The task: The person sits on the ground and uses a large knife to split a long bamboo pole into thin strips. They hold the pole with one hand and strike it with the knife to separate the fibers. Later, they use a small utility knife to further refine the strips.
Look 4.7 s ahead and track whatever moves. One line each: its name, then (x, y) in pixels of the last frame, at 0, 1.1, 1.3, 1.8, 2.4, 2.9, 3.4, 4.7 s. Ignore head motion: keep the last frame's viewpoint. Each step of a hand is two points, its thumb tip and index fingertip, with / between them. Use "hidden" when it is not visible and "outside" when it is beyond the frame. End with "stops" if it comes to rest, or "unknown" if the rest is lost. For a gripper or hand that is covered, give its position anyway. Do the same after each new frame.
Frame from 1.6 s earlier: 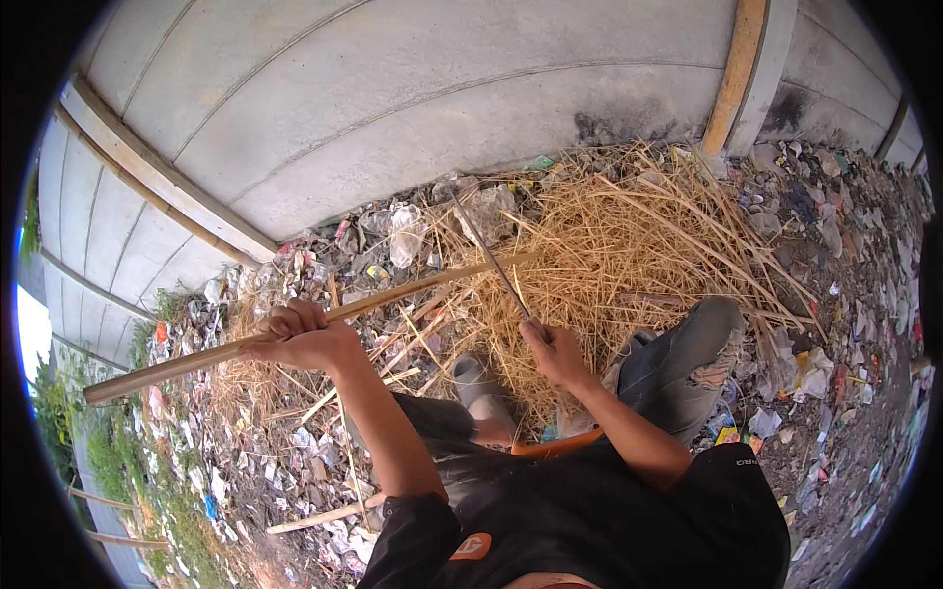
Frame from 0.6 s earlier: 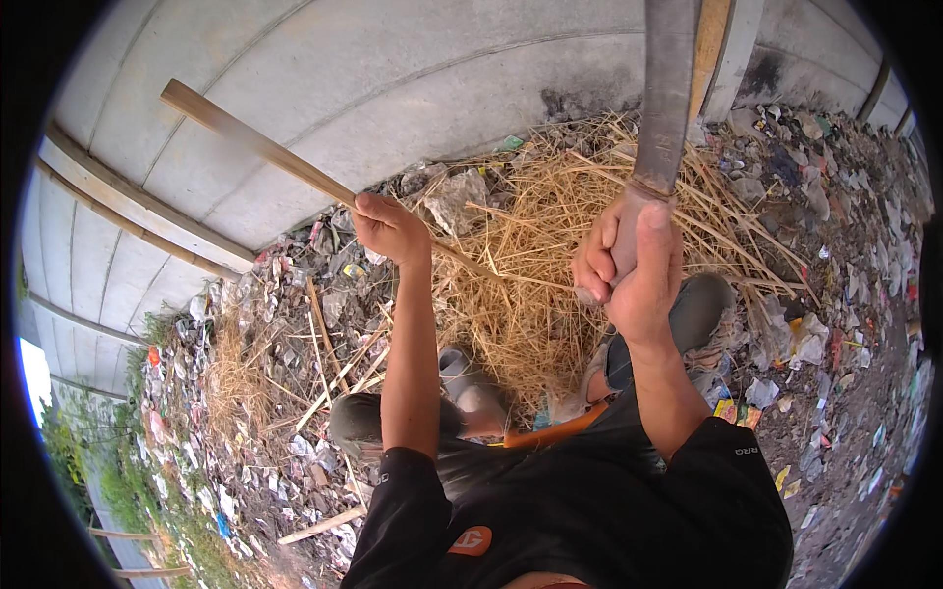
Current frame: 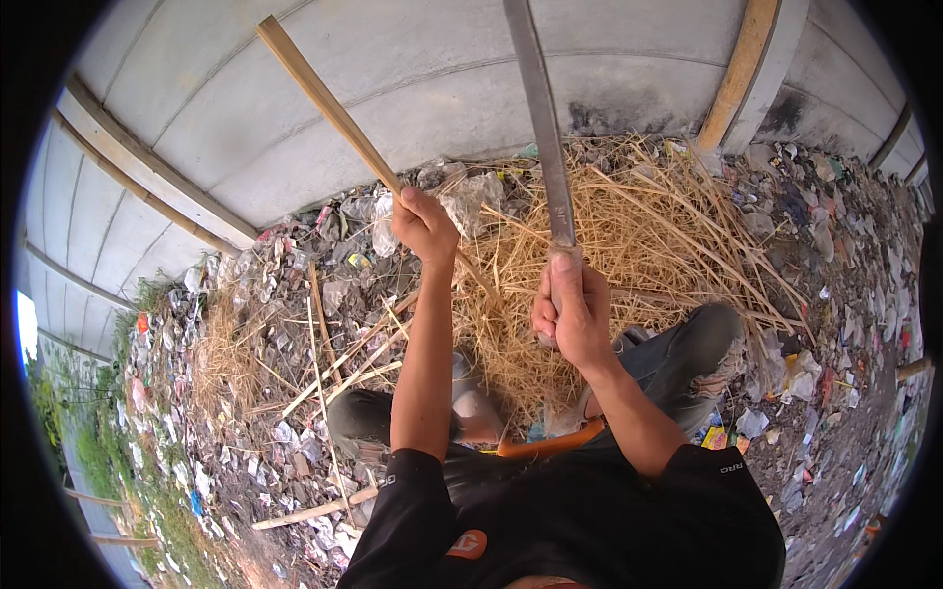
long bamboo strip: (386, 177) (341, 209) (342, 209) (330, 237) (324, 319) (307, 385) (323, 328) (376, 185)
large steel machete: (556, 184) (485, 267) (497, 272) (436, 294) (484, 325) (547, 301) (528, 291) (503, 265)
left hand: (406, 189)/(427, 204) (351, 210)/(379, 229) (354, 213)/(381, 232) (335, 235)/(361, 256) (290, 315)/(326, 329) (148, 443)/(194, 437) (233, 365)/(278, 348) (244, 94)/(302, 132)
right hand: (565, 255)/(547, 295) (503, 321)/(505, 349) (501, 356)/(509, 363) (478, 363)/(485, 374) (494, 361)/(505, 381) (542, 322)/(552, 352) (536, 326)/(544, 357) (533, 302)/(532, 340)

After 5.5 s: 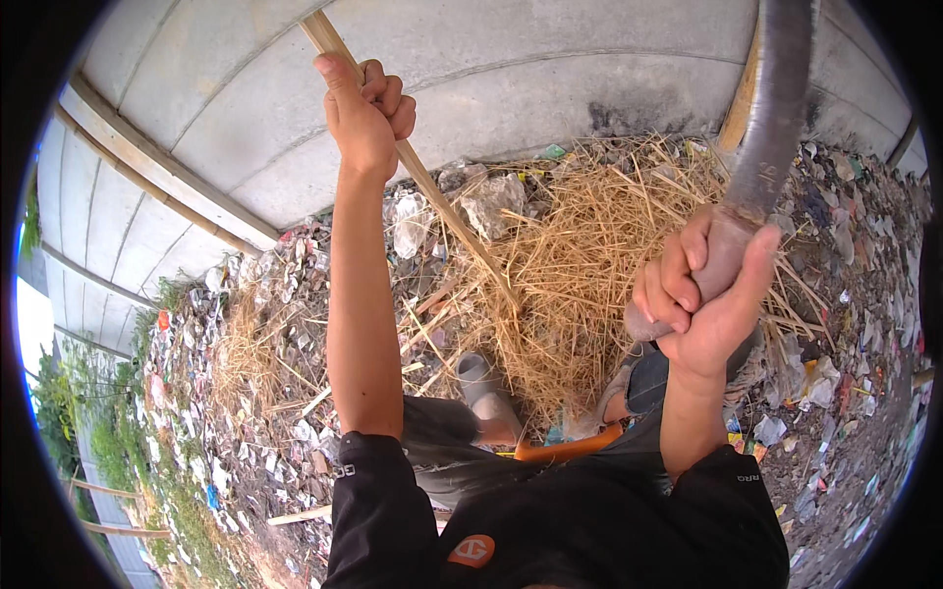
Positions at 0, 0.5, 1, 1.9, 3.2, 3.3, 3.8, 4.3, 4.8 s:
long bamboo strip: (418, 174) (401, 186) (394, 190) (409, 173) (381, 213) (384, 198) (387, 195) (396, 192) (386, 193)
large steel machete: (759, 169) (703, 163) (567, 250) (648, 251) (605, 233) (558, 271) (755, 136) (727, 171) (580, 230)
left hand: (310, 56)/(360, 106) (282, 85)/(335, 124) (274, 90)/(323, 127) (297, 71)/(348, 112) (254, 121)/(302, 145) (277, 105)/(319, 136) (316, 91)/(332, 120) (323, 88)/(336, 117) (315, 92)/(331, 118)
right hand: (783, 231)/(701, 265) (722, 206)/(660, 251) (595, 298)/(593, 340) (583, 342)/(571, 359) (605, 304)/(601, 334) (577, 333)/(578, 364) (743, 198)/(678, 245) (735, 227)/(673, 275) (616, 283)/(596, 325)

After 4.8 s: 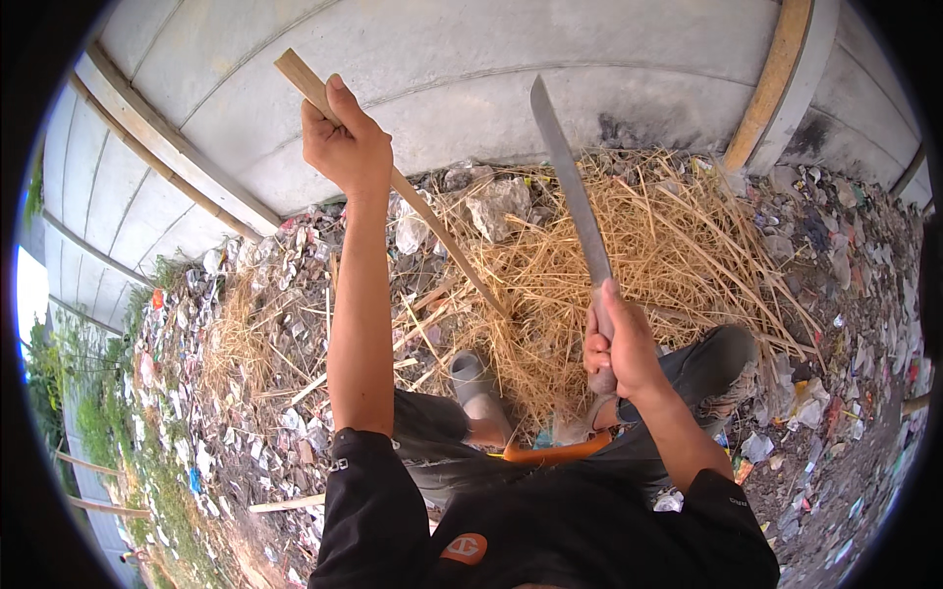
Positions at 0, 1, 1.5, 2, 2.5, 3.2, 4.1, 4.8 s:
long bamboo strip: (401, 184) (399, 181) (396, 185) (402, 190) (415, 184) (403, 197) (359, 250) (296, 313)
large steel machete: (588, 236) (561, 287) (554, 291) (517, 300) (524, 261) (509, 219) (530, 342) (524, 332)
left hand: (339, 78)/(352, 105) (333, 82)/(349, 112) (329, 84)/(343, 112) (329, 83)/(345, 111) (350, 76)/(362, 105) (329, 91)/(344, 123) (238, 180)/(264, 194) (70, 312)/(108, 318)
right hand: (619, 290)/(597, 330) (596, 303)/(591, 351) (586, 315)/(580, 366) (578, 334)/(582, 373) (576, 358)/(567, 379) (523, 324)/(526, 347) (532, 379)/(540, 394) (530, 365)/(540, 377)

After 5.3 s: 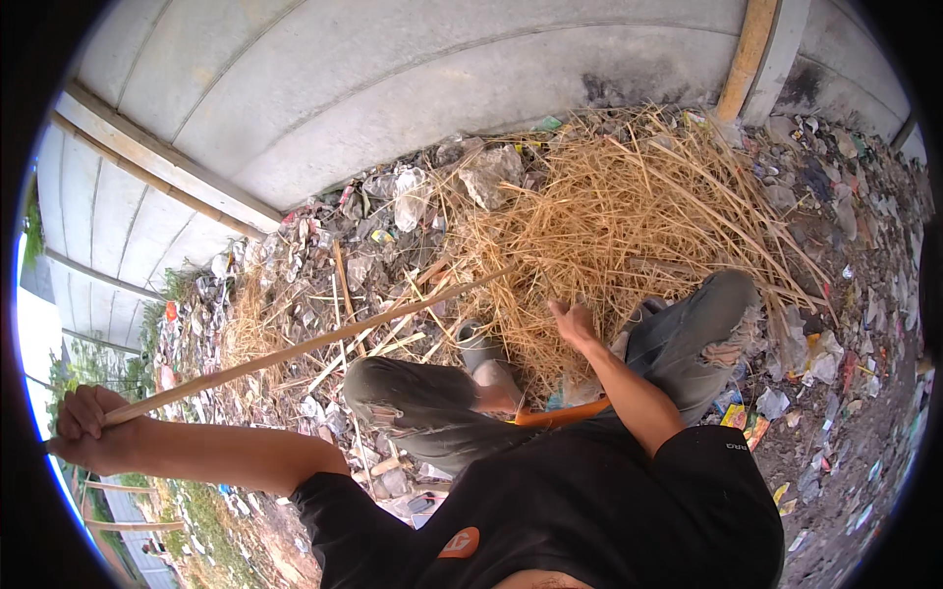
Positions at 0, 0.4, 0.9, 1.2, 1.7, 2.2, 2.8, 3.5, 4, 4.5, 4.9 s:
long bamboo strip: (295, 350) (298, 308) (361, 313) (384, 352) (406, 397) (473, 425) (492, 376) (503, 152) (461, 195) (463, 207) (485, 210)
large steel machete: (548, 287) (601, 198) (741, 293) (707, 352) (705, 349) (705, 349) (705, 349) hidden hidden hidden hidden
blue utility knife: hidden hidden hidden hidden hidden hidden (742, 326) (506, 180) (492, 188) (509, 211) (510, 249)
right hand: (545, 306)/(556, 322) (615, 232)/(612, 265) (732, 318)/(732, 336) (702, 375)/(710, 386) (669, 410)/(671, 410) (623, 406)/(634, 406) (734, 311)/(746, 320) (475, 194)/(488, 193) (482, 199)/(494, 196) (497, 220)/(518, 228) (500, 258)/(536, 259)

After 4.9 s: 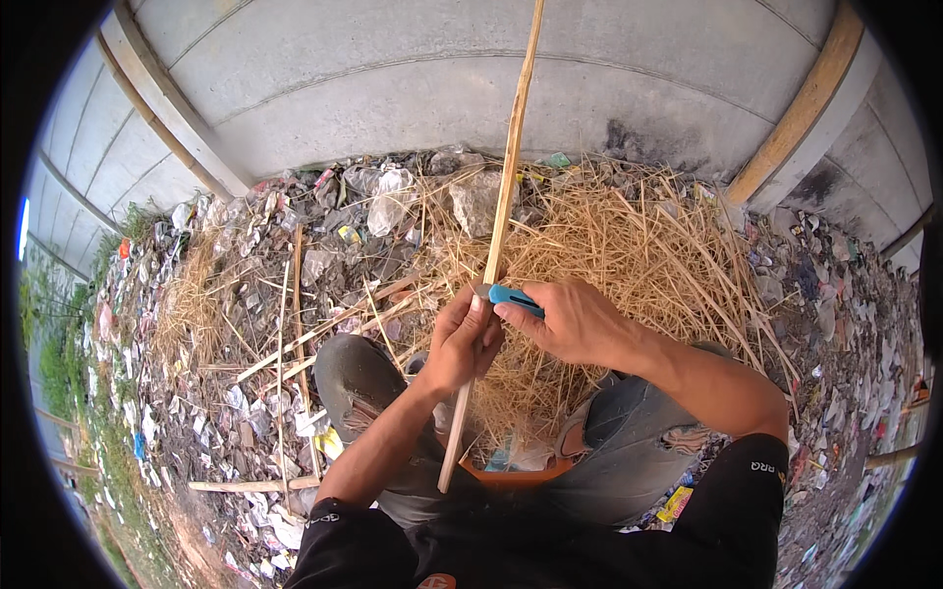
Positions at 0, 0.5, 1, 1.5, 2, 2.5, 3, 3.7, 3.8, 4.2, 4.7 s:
long bamboo strip: (497, 243) (495, 263) (493, 266) (484, 266) (518, 280) (526, 275) (479, 262) (489, 265) stops
blue utility knife: (516, 300) (527, 243) (629, 188) (504, 312) (572, 203) (652, 167) (584, 210) (557, 231) (556, 233) (558, 241) (548, 249)
left hand: (480, 298)/(505, 283) (478, 314)/(498, 304) (461, 351)/(485, 336) (470, 314)/(490, 302) (490, 362)/(502, 340) (483, 360)/(503, 341) (452, 329)/(477, 307) stops
right hand: (504, 311)/(541, 319) (530, 236)/(564, 261) (619, 190)/(635, 226) (495, 325)/(527, 322) (572, 201)/(598, 236) (648, 177)/(649, 191) (591, 226)/(584, 214) (564, 248)/(561, 233) (562, 250)/(559, 236) (555, 254)/(560, 253) (556, 263)/(554, 268)

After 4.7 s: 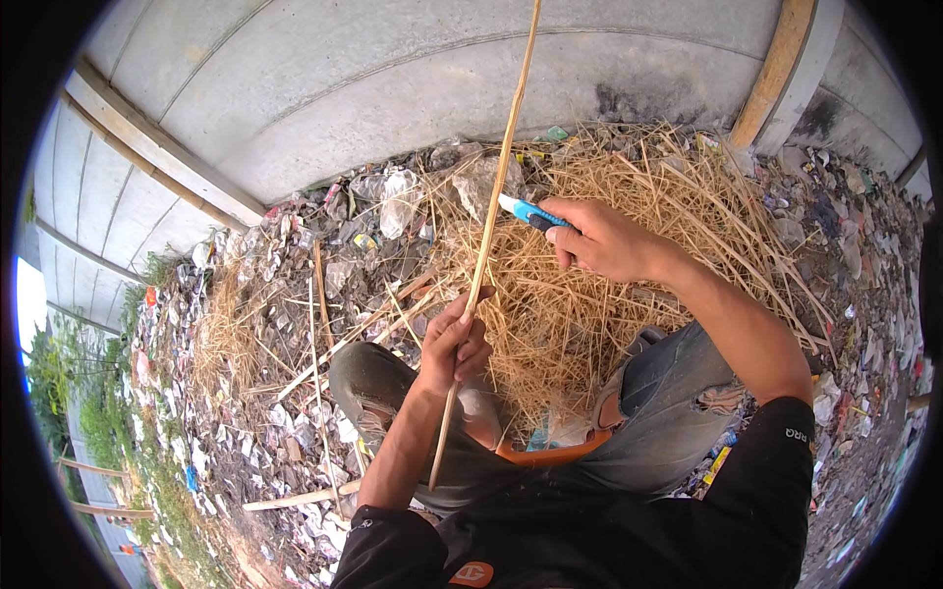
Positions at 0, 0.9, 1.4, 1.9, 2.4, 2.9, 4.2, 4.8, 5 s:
long bamboo strip: (485, 243) (484, 250) (509, 267) (510, 275) (511, 268) (512, 263) (556, 277) (487, 246) (467, 254)
blue utility knife: (538, 218) (502, 303) (559, 170) (579, 163) (580, 156) (576, 169) (656, 132) (678, 125) (563, 204)
left hand: (464, 313)/(489, 290) (476, 321)/(489, 292) (497, 330)/(515, 299) (488, 348)/(512, 320) (474, 349)/(507, 322) (480, 343)/(508, 318) (509, 364)/(535, 337) (463, 319)/(493, 297) (456, 317)/(482, 284)
right hand: (547, 230)/(549, 236) (497, 313)/(533, 311) (547, 179)/(577, 203) (567, 166)/(601, 184) (570, 164)/(602, 170) (572, 183)/(592, 174) (633, 110)/(632, 123) (663, 119)/(675, 149) (553, 208)/(584, 230)

